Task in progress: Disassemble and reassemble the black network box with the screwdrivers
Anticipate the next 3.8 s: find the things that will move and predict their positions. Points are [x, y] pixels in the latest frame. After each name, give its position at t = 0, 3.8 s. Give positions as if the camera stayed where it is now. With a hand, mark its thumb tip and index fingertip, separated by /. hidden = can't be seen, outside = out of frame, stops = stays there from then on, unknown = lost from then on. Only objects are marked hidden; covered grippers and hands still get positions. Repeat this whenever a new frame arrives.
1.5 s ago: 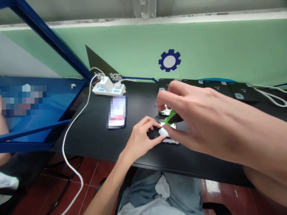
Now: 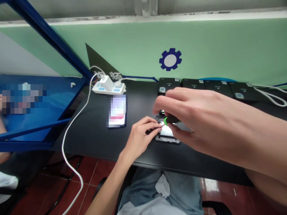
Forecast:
lime green and black screwdriver: [170, 121] [199, 119]
left hand: [160, 127]/[163, 129] [163, 134]/[162, 126]
right hand: [174, 119]/[161, 117] [191, 126]/[196, 119]

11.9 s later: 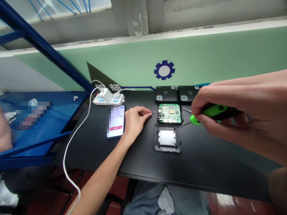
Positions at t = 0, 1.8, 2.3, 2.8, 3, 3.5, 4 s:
lime green and black screwdriver: hidden [208, 116] [249, 108] [274, 104] [257, 120] [228, 112] [222, 115]

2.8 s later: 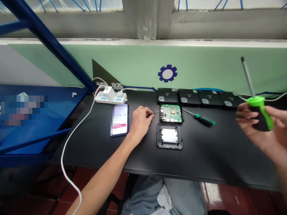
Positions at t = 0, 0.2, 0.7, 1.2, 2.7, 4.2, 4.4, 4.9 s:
lime green and black screwdriver: [257, 107] [245, 120] [221, 114] [216, 117] stops
left hand: [152, 116]/[153, 115] [152, 116]/[153, 115] [152, 115]/[154, 115] [152, 115]/[153, 116] [161, 147]/[161, 136] [166, 147]/[162, 133] [159, 139]/[158, 133] [162, 130]/[177, 130]
right hand: [252, 112]/[245, 108] [240, 122]/[239, 115] [218, 119]/[220, 114] [217, 121]/[218, 117] [192, 127]/[189, 124] [176, 140]/[176, 128] [176, 140]/[176, 128] [172, 143]/[172, 129]

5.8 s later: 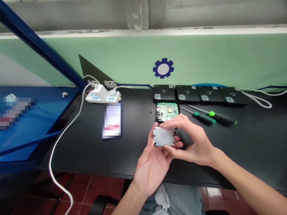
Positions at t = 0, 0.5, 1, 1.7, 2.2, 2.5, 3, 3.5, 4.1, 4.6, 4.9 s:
right hand: [167, 145]/[164, 129] [167, 147]/[164, 128] [168, 150]/[164, 127] [169, 150]/[168, 128] [181, 129]/[179, 121] [182, 127]/[178, 121] [171, 146]/[169, 126] [165, 148]/[164, 129] [165, 151]/[166, 132] stops

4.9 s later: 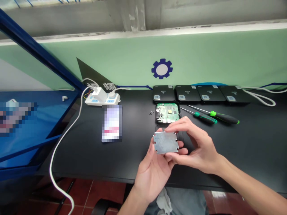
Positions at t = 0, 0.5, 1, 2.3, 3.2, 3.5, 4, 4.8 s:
silver notched metal plate: [166, 143] [166, 142] [166, 142] [167, 142] [164, 140] [164, 139] [168, 141] [186, 120]
left hand: [154, 140]/[163, 127] [155, 140]/[163, 128] [157, 140]/[163, 127] [158, 141]/[164, 130] [153, 138]/[160, 126] [154, 139]/[161, 127] [159, 141]/[163, 128] [162, 158]/[159, 159]
right hand: [167, 153]/[167, 132] [166, 152]/[168, 133] [168, 151]/[166, 133] [168, 148]/[164, 131] [166, 152]/[165, 126] [166, 151]/[165, 129] [167, 149]/[167, 131] [179, 129]/[184, 112]

